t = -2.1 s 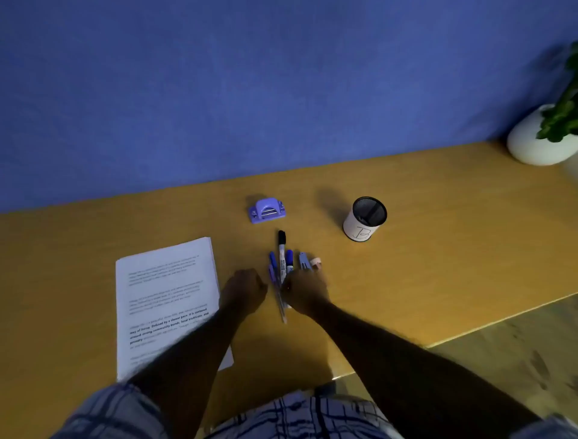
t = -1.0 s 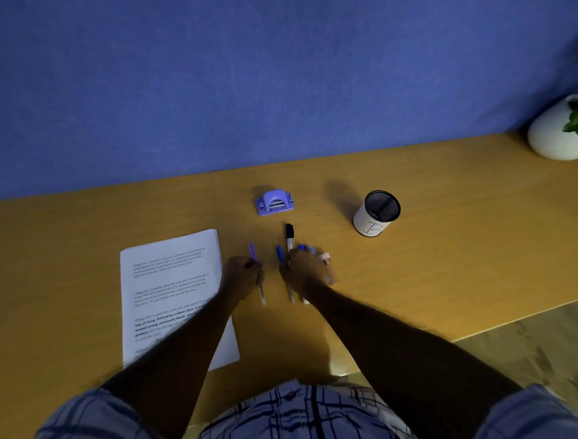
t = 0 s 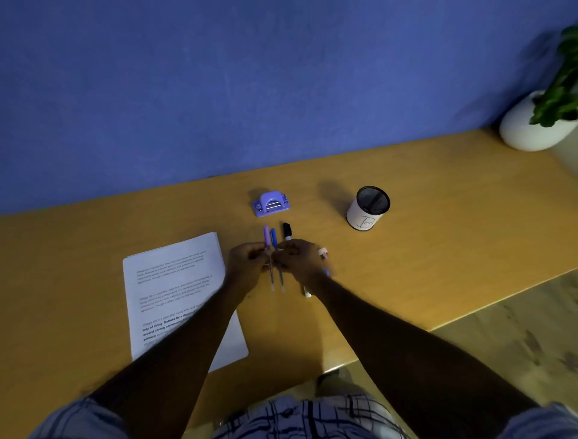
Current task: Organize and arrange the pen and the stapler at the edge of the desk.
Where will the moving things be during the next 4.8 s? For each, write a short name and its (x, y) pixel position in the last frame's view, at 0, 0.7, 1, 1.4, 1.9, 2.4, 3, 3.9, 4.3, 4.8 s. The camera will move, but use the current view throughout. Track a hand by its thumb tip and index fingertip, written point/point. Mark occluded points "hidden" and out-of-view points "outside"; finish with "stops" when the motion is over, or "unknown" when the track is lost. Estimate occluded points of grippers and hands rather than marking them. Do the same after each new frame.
purple-capped pen: (270, 258) (303, 233) (313, 210) (322, 186) (328, 183) (327, 184) (328, 177) stops
blue-capped pen: (278, 259) (308, 231) (317, 208) (325, 186) (330, 184) (329, 185) (329, 185) (330, 178) stops
black-capped white marker: (288, 237) (288, 237) (288, 237) (288, 237) (288, 237) (288, 237) (288, 237) (294, 244) (290, 249) (303, 232)
blue-capped white marker: (306, 290) (306, 290) (306, 290) (306, 290) (306, 290) (306, 290) (306, 290) (306, 290) (300, 268) (305, 233)
left hand: (269, 251)/(272, 247) (306, 227)/(305, 221) (306, 223)/(302, 219) (296, 222)/(292, 217) (304, 222)/(301, 216) (303, 221)/(301, 213) (284, 230)/(282, 224) (292, 247)/(287, 244) (291, 253)/(284, 253) (303, 241)/(303, 241)
right hand: (276, 254)/(278, 251) (313, 227)/(311, 223) (320, 203)/(319, 201) (326, 173)/(326, 176) (335, 167)/(334, 171) (331, 167)/(338, 168) (338, 167)/(341, 167) (306, 259)/(311, 262) (300, 259)/(306, 264) (304, 233)/(306, 238)

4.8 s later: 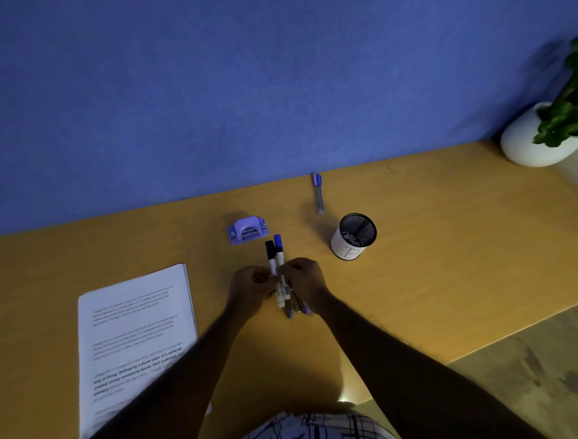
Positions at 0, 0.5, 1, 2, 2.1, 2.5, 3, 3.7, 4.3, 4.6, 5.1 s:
black-capped white marker: (275, 272) (286, 233) (307, 197) (307, 195) (307, 195) (307, 194) (304, 185) (309, 196) stops
blue-capped white marker: (282, 266) (291, 228) (308, 197) (310, 192) (310, 193) (312, 193) (309, 183) (315, 194) stops
small blue stapler: (290, 307) (290, 307) (290, 307) (290, 307) (290, 307) (290, 307) (290, 307) (290, 307) (296, 289) (288, 291) (294, 276)
small pink stapler: (305, 309) (305, 309) (305, 309) (305, 309) (305, 309) (305, 309) (305, 309) (305, 309) (307, 293) (308, 289) (312, 294)
left hand: (278, 278)/(277, 278) (288, 245)/(287, 240) (284, 251)/(284, 243) (283, 254)/(283, 245) (283, 254)/(283, 246) (284, 254)/(284, 246) (277, 261)/(278, 253) (277, 295)/(276, 282) (305, 288)/(294, 281) (293, 292)/(290, 282) (291, 271)/(286, 258)
right hand: (279, 268)/(281, 274) (285, 236)/(287, 239) (308, 194)/(315, 194) (308, 195)/(317, 189) (308, 193)/(318, 189) (306, 187)/(318, 188) (302, 189)/(308, 185) (305, 285)/(306, 269) (306, 299)/(302, 285) (299, 302)/(306, 280) (295, 272)/(290, 275)

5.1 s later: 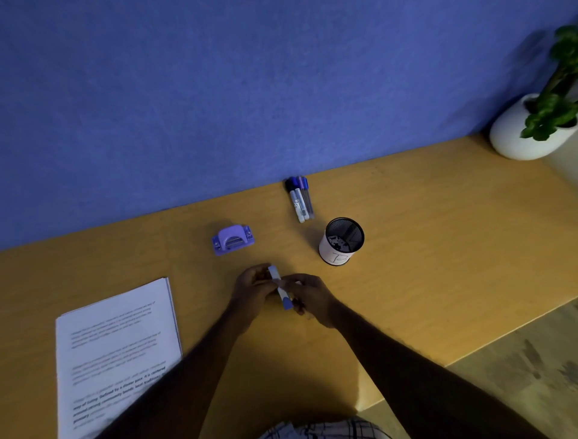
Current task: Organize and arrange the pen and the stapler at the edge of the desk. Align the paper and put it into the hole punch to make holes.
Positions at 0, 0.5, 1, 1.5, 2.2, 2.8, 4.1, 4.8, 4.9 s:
small blue stapler: (280, 287) (293, 214) (323, 186) (318, 192) stops
small pink stapler: (299, 305) (307, 214) hidden hidden (324, 184) hidden (323, 189) stops
left hand: (277, 281)/(272, 267) (275, 235)/(273, 229) (295, 261)/(291, 241) (299, 279)/(287, 249) (298, 286)/(284, 253) (282, 297)/(265, 266) (138, 421)/(114, 387) (102, 419)/(78, 386) (103, 419)/(79, 385)
right hand: (280, 282)/(277, 285) (290, 218)/(297, 224) (322, 195)/(332, 190) (317, 194)/(326, 188) (321, 176)/(325, 178) (295, 188)/(298, 179) (170, 392)/(175, 335) (151, 385)/(168, 335) (149, 379)/(168, 331)

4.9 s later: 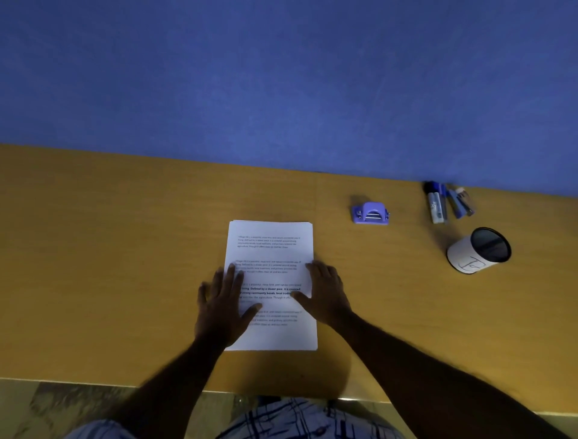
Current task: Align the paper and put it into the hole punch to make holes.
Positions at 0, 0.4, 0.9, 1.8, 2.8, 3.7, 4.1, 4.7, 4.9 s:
stack of printed paper: (271, 283) (270, 283) (271, 283) (303, 277) (339, 294) (360, 271) stops
left hand: (259, 302)/(239, 274) (259, 303)/(240, 278) (259, 304)/(240, 276) (276, 269)/(277, 262) (322, 262)/(322, 263) (327, 244)/(330, 241) (330, 249)/(323, 239) stops
right hand: (291, 291)/(308, 263) (297, 268)/(305, 264) (299, 275)/(300, 269) (341, 275)/(338, 267) (384, 244)/(381, 247) (418, 255)/(419, 254) (420, 254)/(418, 255) stops

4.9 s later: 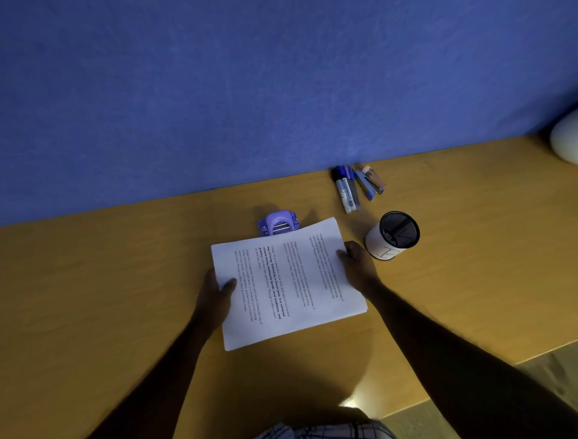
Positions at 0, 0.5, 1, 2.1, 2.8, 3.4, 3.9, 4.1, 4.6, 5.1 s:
stack of printed paper: (287, 283) (286, 280) (283, 280) (285, 273) stops
left hand: (234, 280)/(229, 270) (234, 277)/(227, 265) (224, 276)/(212, 264) (225, 271)/(218, 245) (226, 267)/(218, 255) (226, 267)/(220, 262) stops
right hand: (339, 251)/(337, 253) (339, 243)/(340, 239) (334, 243)/(336, 236) (329, 245)/(339, 230) (300, 216)/(299, 214) (273, 212)/(282, 210) (273, 218)/(287, 206) (274, 218)/(287, 206) (273, 216)/(286, 206) (277, 200)/(290, 198)

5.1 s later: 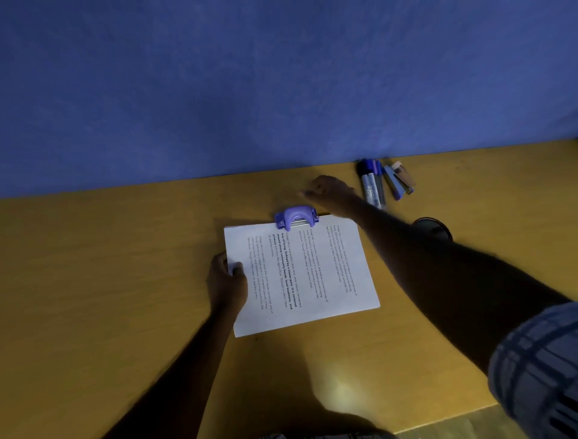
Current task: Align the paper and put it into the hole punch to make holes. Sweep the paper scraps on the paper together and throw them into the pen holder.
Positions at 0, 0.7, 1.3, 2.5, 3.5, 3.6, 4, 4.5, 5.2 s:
stack of printed paper: (299, 273) (294, 296) (305, 306) (343, 281) (329, 313) (325, 321) (336, 323) (316, 302) (323, 300)
left hand: (238, 262)/(233, 255) (235, 293)/(232, 283) (247, 318)/(251, 305) (292, 293)/(291, 271) (298, 318)/(287, 294) (295, 319)/(286, 296) (276, 331)/(280, 303) (248, 300)/(256, 319) (258, 309)/(240, 292)
right hand: (299, 194)/(312, 192) (352, 287)/(358, 275) (329, 339)/(323, 335) (376, 302)/(395, 267) (368, 311)/(377, 287) (365, 313)/(374, 292) (372, 298)/(373, 281) (399, 281)/(411, 248) (381, 293)/(390, 268)

